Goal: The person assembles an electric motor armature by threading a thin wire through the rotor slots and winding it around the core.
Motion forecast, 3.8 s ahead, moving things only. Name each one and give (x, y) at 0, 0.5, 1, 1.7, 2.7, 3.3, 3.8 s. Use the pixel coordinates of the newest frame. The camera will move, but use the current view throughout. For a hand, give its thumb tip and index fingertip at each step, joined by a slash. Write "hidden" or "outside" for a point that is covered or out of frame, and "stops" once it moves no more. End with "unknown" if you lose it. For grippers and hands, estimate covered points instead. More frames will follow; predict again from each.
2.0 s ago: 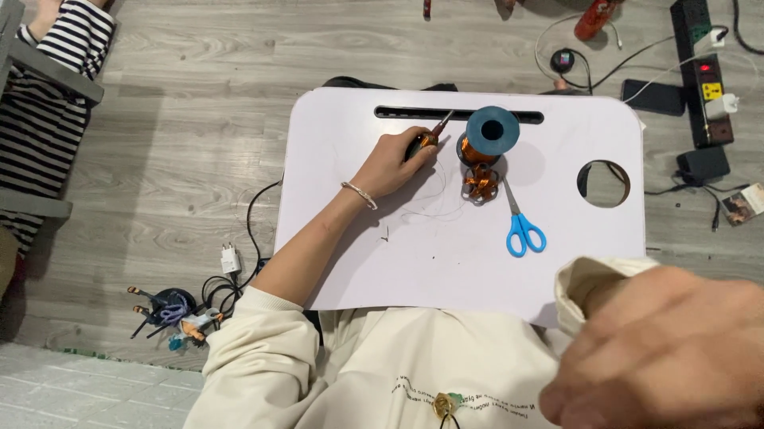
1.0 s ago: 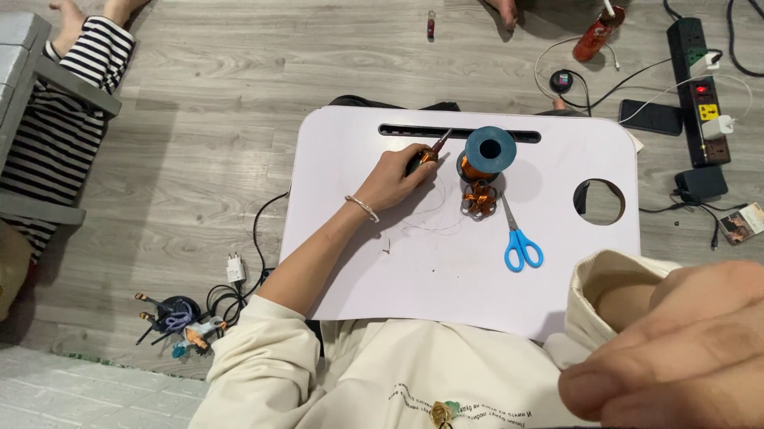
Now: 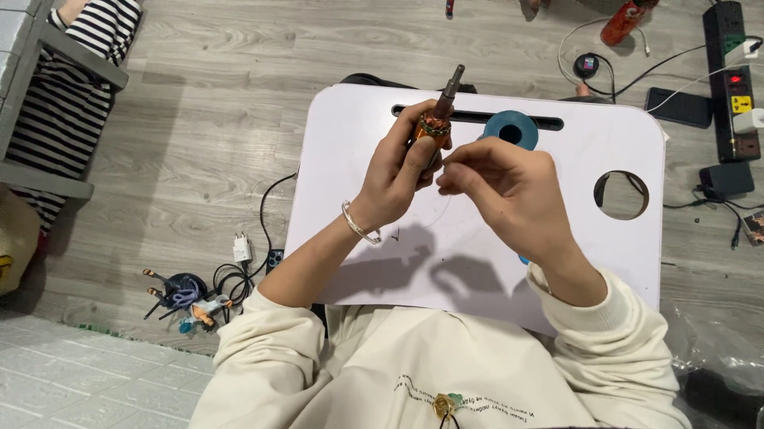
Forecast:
copper-wound motor armature with steel shaft: (433, 126) (487, 131) (510, 141) (515, 133) (510, 148) (517, 151) (525, 130)
left hand: (428, 140)/(443, 108) (468, 152)/(510, 92) (500, 170)/(547, 96) (493, 159)/(544, 92) (483, 171)/(532, 113) (509, 180)/(547, 115) (503, 144)/(552, 75)
right hand: (450, 171)/(448, 166) (503, 161)/(515, 159) (526, 163)/(541, 167) (532, 159)/(550, 160) (522, 169)/(537, 164) (527, 178)/(535, 164) (527, 161)/(536, 149)

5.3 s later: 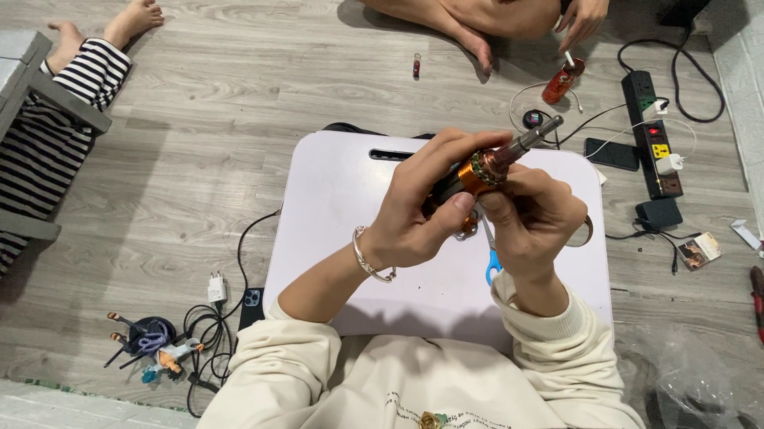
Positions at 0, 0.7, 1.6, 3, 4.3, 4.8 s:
copper-wound motor armature with steel shaft: (481, 172) (475, 179) (472, 179) (477, 183) (487, 187) (485, 191)
left hand: (470, 194)/(501, 139) (461, 196)/(496, 153) (457, 199)/(489, 155) (459, 201)/(492, 156) (483, 200)/(490, 151) (479, 206)/(486, 158)
right hand: (492, 200)/(494, 191) (487, 201)/(494, 200) (485, 204)/(488, 201) (491, 205)/(497, 205) (491, 202)/(509, 201) (493, 212)/(509, 207)

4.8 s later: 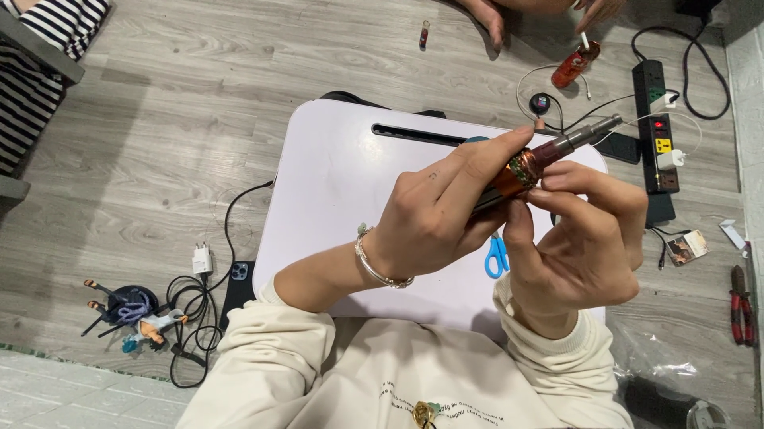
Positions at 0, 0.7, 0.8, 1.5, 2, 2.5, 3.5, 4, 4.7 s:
copper-wound motor armature with steel shaft: (516, 173) (520, 176) (523, 177) (522, 176) (530, 189) (527, 184) (538, 207) (539, 209) (499, 154)
left hand: (509, 188)/(522, 135) (507, 188)/(523, 141) (501, 180)/(515, 148) (506, 193)/(511, 155) (522, 202)/(518, 174) (507, 185)/(515, 167) (508, 187)/(528, 189) (515, 197)/(531, 194) (509, 170)/(493, 125)
right hand: (522, 197)/(542, 192) (522, 203)/(557, 196) (522, 201)/(555, 192) (524, 199)/(550, 199) (530, 217)/(552, 216) (534, 206)/(539, 204) (539, 227)/(562, 190) (541, 229)/(563, 193) (541, 177)/(540, 137)

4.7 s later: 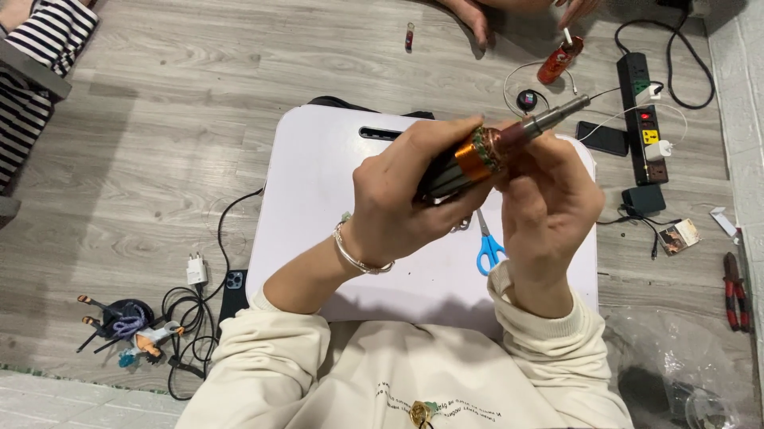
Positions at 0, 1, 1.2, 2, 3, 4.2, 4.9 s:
copper-wound motor armature with steel shaft: (480, 155) (492, 157) (488, 161) (502, 159) (499, 160) (491, 161) (488, 161)
left hand: (491, 171)/(471, 127) (472, 179)/(510, 124) (471, 182)/(504, 129) (470, 175)/(511, 114) (478, 179)/(512, 121) (478, 183)/(509, 131) (464, 184)/(503, 134)
right hand: (523, 177)/(521, 137) (511, 178)/(520, 174) (505, 178)/(516, 178) (512, 184)/(527, 182) (515, 192)/(528, 193) (502, 188)/(515, 187) (499, 185)/(512, 187)

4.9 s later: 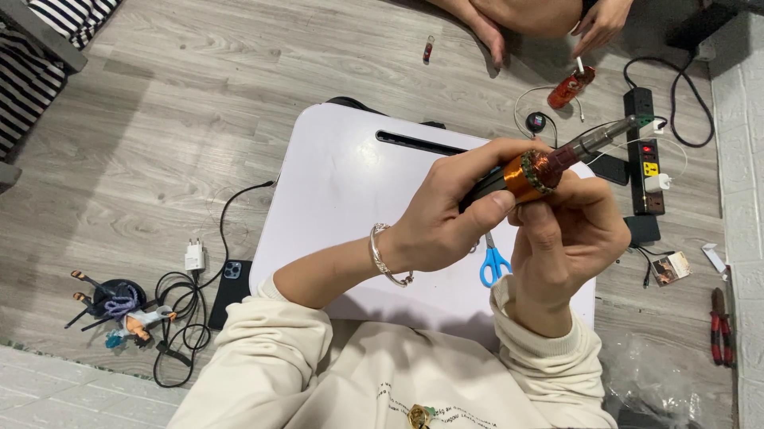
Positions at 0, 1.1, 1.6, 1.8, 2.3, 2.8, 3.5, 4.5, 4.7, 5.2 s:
copper-wound motor armature with steel shaft: (528, 176) (527, 189) (527, 196) (530, 196) (529, 199) (529, 202) (526, 207) (527, 186) stops
left hand: (508, 196)/(545, 152) (506, 205)/(547, 161) (504, 213)/(551, 169) (506, 214)/(553, 167) (506, 216)/(552, 172) (507, 219)/(546, 172) (503, 222)/(548, 181) (515, 213)/(548, 158) stops
right hand: (535, 200)/(545, 205) (538, 209)/(546, 203) (540, 218)/(549, 201) (544, 216)/(551, 198) (545, 219)/(550, 192) (545, 221)/(555, 188) (542, 219)/(549, 207) (538, 211)/(543, 210) stops

